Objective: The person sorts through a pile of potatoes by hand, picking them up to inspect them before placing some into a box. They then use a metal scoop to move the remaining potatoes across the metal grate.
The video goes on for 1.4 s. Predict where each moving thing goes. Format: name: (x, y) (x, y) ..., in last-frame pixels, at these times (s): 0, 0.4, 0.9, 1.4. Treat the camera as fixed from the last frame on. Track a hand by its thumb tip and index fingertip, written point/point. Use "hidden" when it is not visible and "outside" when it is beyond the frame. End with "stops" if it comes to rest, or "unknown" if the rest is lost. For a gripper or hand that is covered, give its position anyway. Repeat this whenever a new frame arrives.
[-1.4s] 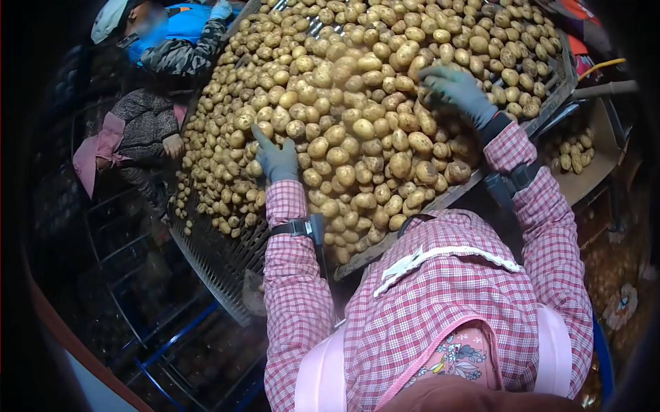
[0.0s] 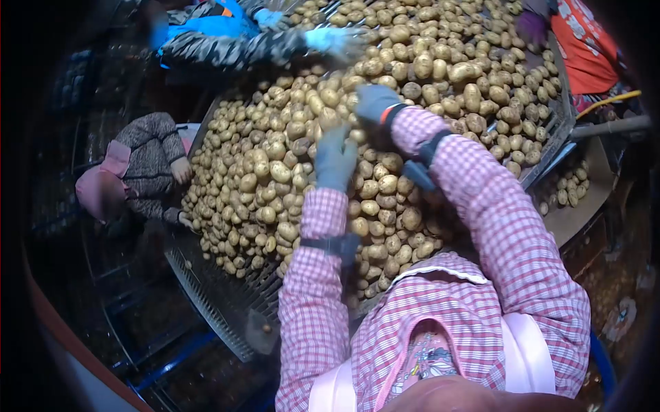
pale yellow potato: hidden (378, 134) (449, 70) hidden
brownish yellow potato: hidden hidden (481, 140) (497, 176)
left hand: (353, 141)/(347, 126) (347, 99)/(344, 87) (455, 67)/(453, 60) (437, 124)/(433, 106)
right hand: (356, 102)/(357, 93) (386, 119)/(383, 116) (499, 124)/(483, 123) (496, 154)/(481, 145)

